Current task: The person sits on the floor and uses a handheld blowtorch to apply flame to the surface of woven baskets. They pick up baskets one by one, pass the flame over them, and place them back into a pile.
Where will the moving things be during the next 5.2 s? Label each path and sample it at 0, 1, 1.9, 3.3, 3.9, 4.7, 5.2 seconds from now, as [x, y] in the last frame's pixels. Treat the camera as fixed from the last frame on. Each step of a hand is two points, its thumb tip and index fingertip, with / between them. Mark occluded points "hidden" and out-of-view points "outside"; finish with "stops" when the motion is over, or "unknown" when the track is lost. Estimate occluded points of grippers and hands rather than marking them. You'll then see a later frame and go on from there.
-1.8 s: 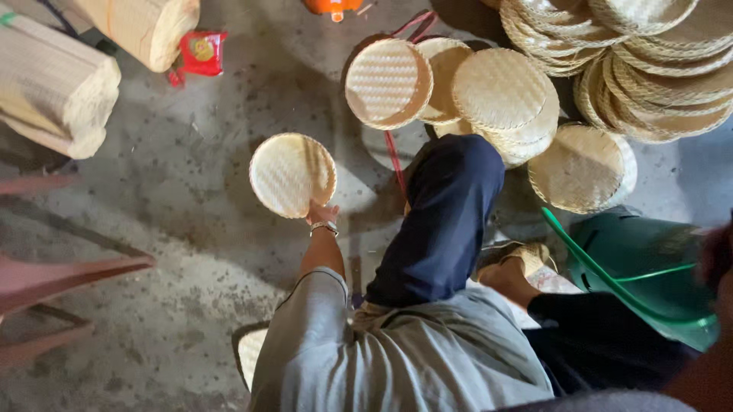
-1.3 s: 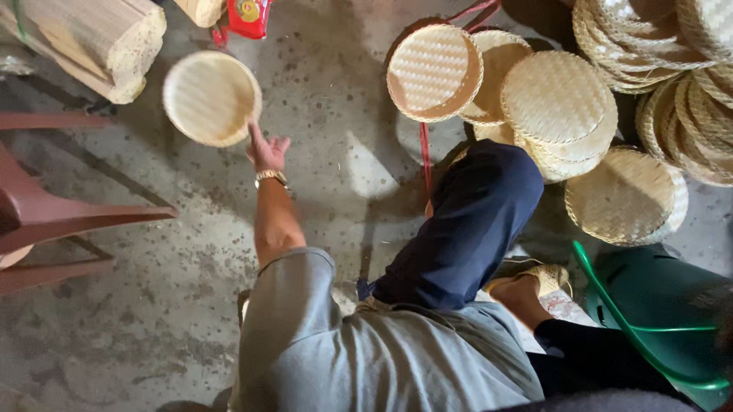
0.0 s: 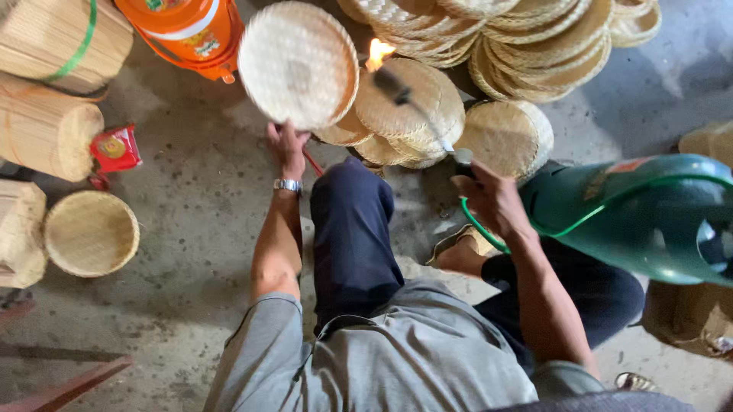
round woven bamboo basket: [298, 65] [353, 26] [386, 84] [385, 85] [434, 134] [356, 111] [345, 104]
handheld blowtorch with green hose: [431, 126] [510, 165] [516, 137] [494, 125] [523, 71] [490, 143] [495, 139]
left hand: [288, 115]/[281, 110] [306, 89]/[304, 77] [334, 116]/[327, 114] [336, 129]/[338, 121] [349, 146]/[329, 119] [305, 114]/[306, 102] [282, 99]/[282, 91]
right hand: [462, 181]/[466, 180] [522, 214]/[522, 216] [523, 188]/[516, 184] [492, 183]/[495, 183] [495, 145]/[516, 133] [517, 194]/[522, 194] [525, 190]/[527, 190]

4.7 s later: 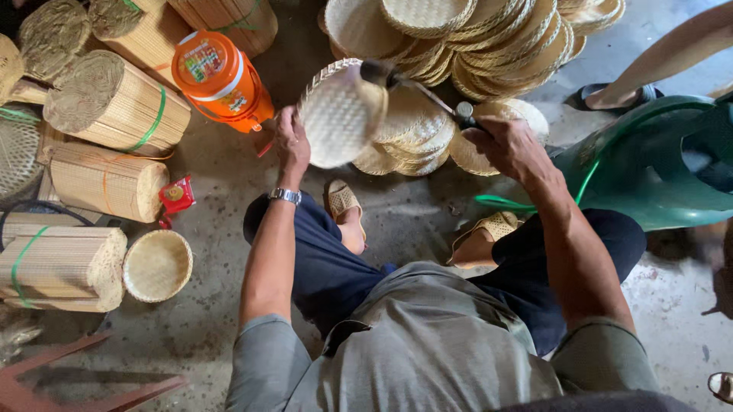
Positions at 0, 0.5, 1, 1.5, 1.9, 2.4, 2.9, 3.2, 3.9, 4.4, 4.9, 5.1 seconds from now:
round woven bamboo basket: [341, 113] [330, 108] [322, 81] [327, 73] [327, 71] [310, 69] [353, 81] [371, 95] [333, 106] [343, 120] [347, 110] [347, 101]
handheld blowtorch with green hose: [433, 97] [438, 94] [452, 101] [453, 72] [455, 72] [433, 136] [443, 104] [420, 118] [424, 144] [424, 115] [410, 123] [414, 110]
left hand: [298, 117]/[299, 109] [277, 106]/[279, 102] [274, 110]/[274, 105] [282, 113]/[281, 105] [285, 113]/[281, 104] [285, 116]/[286, 117] [308, 115]/[294, 100] [322, 113]/[319, 90] [317, 123]/[310, 123] [304, 115]/[307, 109] [300, 116]/[306, 109] [299, 114]/[308, 103]
right hand: [466, 133]/[476, 137] [474, 130]/[481, 133] [484, 140]/[490, 147] [483, 113]/[488, 121] [485, 118]/[491, 126] [466, 167]/[472, 174] [464, 136]/[472, 146] [459, 147]/[463, 150] [456, 180]/[463, 184] [447, 154]/[449, 163] [444, 153]/[445, 160] [436, 151]/[443, 161]

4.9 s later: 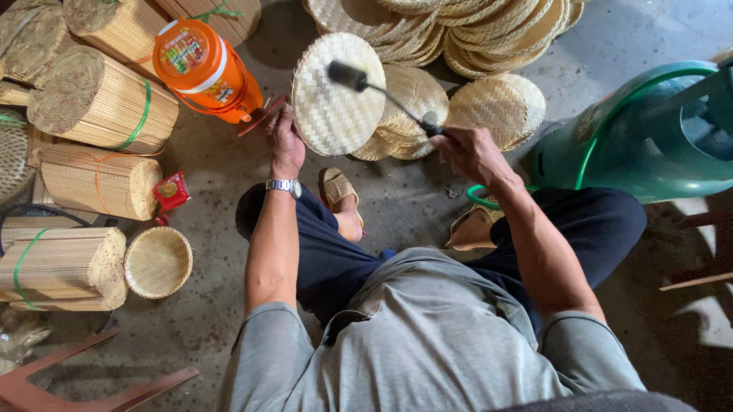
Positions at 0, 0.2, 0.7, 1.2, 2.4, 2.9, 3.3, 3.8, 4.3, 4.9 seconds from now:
round woven bamboo basket: [338, 94] [337, 84] [301, 62] [296, 59] [233, 99] [162, 250] stops
round woven bamboo basket: [407, 95] [407, 95] [407, 95] [407, 95] [407, 95] [407, 95] [407, 95] [407, 95] [377, 100] [361, 79]
handheld blowtorch with green hose: [402, 106] [405, 93] [413, 126] [437, 120] [434, 62] [423, 60] [473, 31] outside [502, 8] [453, 56]
left hand: [287, 103]/[293, 96] [287, 102]/[296, 89] [252, 97]/[261, 82] [242, 89]/[248, 73] [202, 117]/[201, 110] [213, 203]/[179, 201] [293, 111]/[277, 91] [386, 113]/[360, 90] [377, 111]/[380, 95] [328, 74]/[324, 75]
right hand: [438, 136]/[440, 143] [430, 134]/[437, 144] [446, 161]/[457, 163] [472, 150]/[481, 165] [468, 105]/[471, 122] [454, 99]/[455, 112] [490, 71]/[492, 90] [511, 51]/[508, 72] [522, 61]/[519, 73] [484, 92]/[489, 102]

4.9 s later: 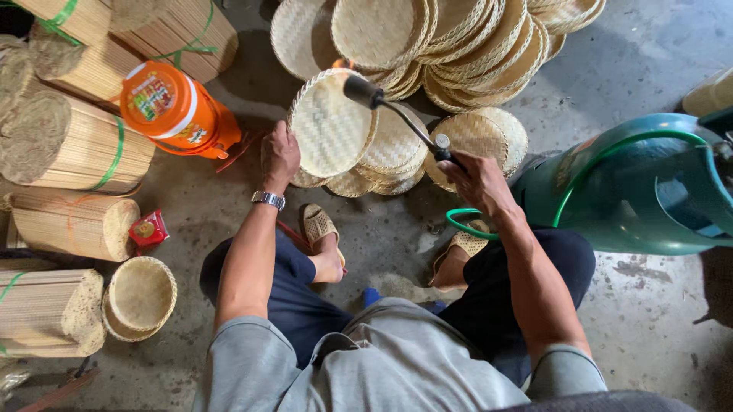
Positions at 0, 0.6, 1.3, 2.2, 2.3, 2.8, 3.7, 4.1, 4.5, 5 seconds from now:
round woven bamboo basket: [333, 122] [314, 100] [291, 89] [345, 106] [356, 112] [387, 150] [317, 125] [307, 116] [290, 100] [287, 96]
handheld blowtorch with green hose: [412, 125] [427, 135] [422, 172] [452, 112] [455, 103] [468, 92] [405, 146] [420, 150] [418, 165] [411, 189]
left hand: [292, 131]/[289, 132] [255, 143]/[257, 147] [252, 156]/[256, 150] [315, 186]/[318, 176] [328, 193]/[331, 184] [304, 189]/[312, 168] [266, 174]/[261, 150] [258, 175]/[249, 150] [257, 174]/[243, 153] [275, 172]/[259, 155]
right hand: [444, 163]/[452, 169] [458, 183]/[466, 185] [456, 213]/[465, 215] [431, 179]/[443, 180] [423, 174]/[439, 173] [448, 168]/[462, 161] [435, 200]/[447, 192] [448, 201]/[460, 193] [447, 209]/[462, 206] [442, 234]/[453, 228]

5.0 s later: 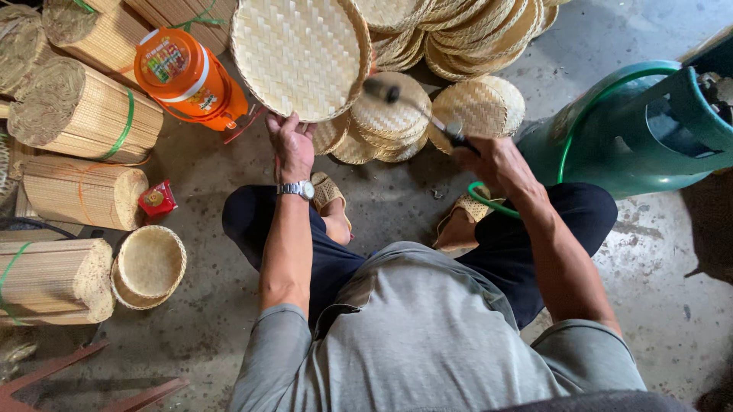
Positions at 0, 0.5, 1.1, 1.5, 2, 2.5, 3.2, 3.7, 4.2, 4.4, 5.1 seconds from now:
round woven bamboo basket: [301, 53] [340, 61] [326, 75] [357, 107] [316, 121] [344, 89] [336, 76] [334, 62] [294, 50] [295, 51] [325, 61]
handheld blowtorch with green hose: [427, 113] [434, 83] [439, 115] [413, 112] [438, 128] [424, 119] [410, 110] [393, 110] [432, 112] [440, 109] [407, 120]
left hand: [295, 115]/[279, 100] [323, 121]/[308, 104] [303, 107]/[288, 82] [325, 134]/[325, 101] [313, 120]/[309, 125] [296, 98]/[306, 101] [280, 98]/[287, 93] [279, 92]/[287, 82] [239, 89]/[242, 73] [236, 89]/[239, 71] [277, 85]/[281, 74]
right hand: [456, 153]/[466, 150] [452, 130]/[459, 133] [476, 158]/[483, 157] [445, 146]/[455, 148] [464, 164]/[467, 158] [457, 157]/[466, 161] [448, 143]/[454, 150] [433, 147]/[441, 152] [463, 157]/[471, 161] [472, 147]/[481, 161] [452, 147]/[454, 141]

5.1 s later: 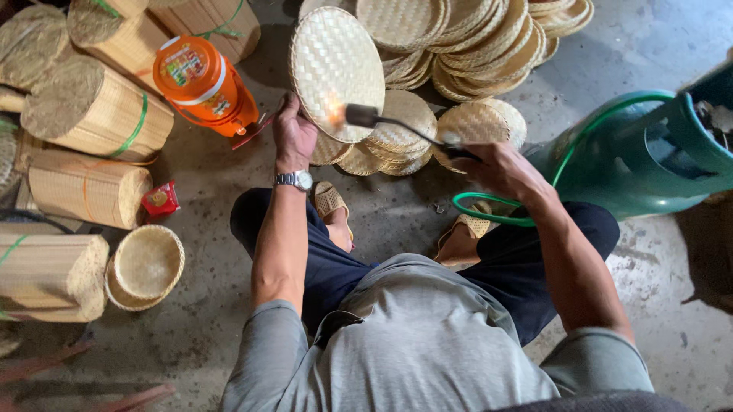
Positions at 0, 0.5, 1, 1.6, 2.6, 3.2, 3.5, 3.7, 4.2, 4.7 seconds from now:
round woven bamboo basket: [338, 74] [230, 100] [136, 255] stops
round woven bamboo basket: [403, 121] [403, 121] [403, 121] [403, 121] [394, 121] [393, 122] [391, 118] [388, 105] [325, 72] [296, 42]
handheld blowtorch with green hose: [417, 133] [439, 82] [423, 77] [448, 57] [469, 64] [481, 58] [491, 54] [497, 53] [477, 65] [425, 105]
left hand: [293, 93]/[297, 82] [208, 123]/[208, 119] [199, 165]/[160, 156] [369, 139]/[356, 135] [388, 121]/[377, 129] [414, 148]/[412, 118] [406, 128]/[404, 114] [389, 112]/[385, 106] [304, 93]/[301, 92] [266, 89]/[268, 81]
right hand: [460, 161]/[462, 156] [472, 125]/[475, 140] [453, 117]/[460, 134] [470, 101]/[470, 114] [485, 104]/[490, 106] [494, 100]/[498, 103] [500, 98]/[504, 98] [504, 99]/[507, 97] [491, 112]/[492, 113] [456, 143]/[461, 139]

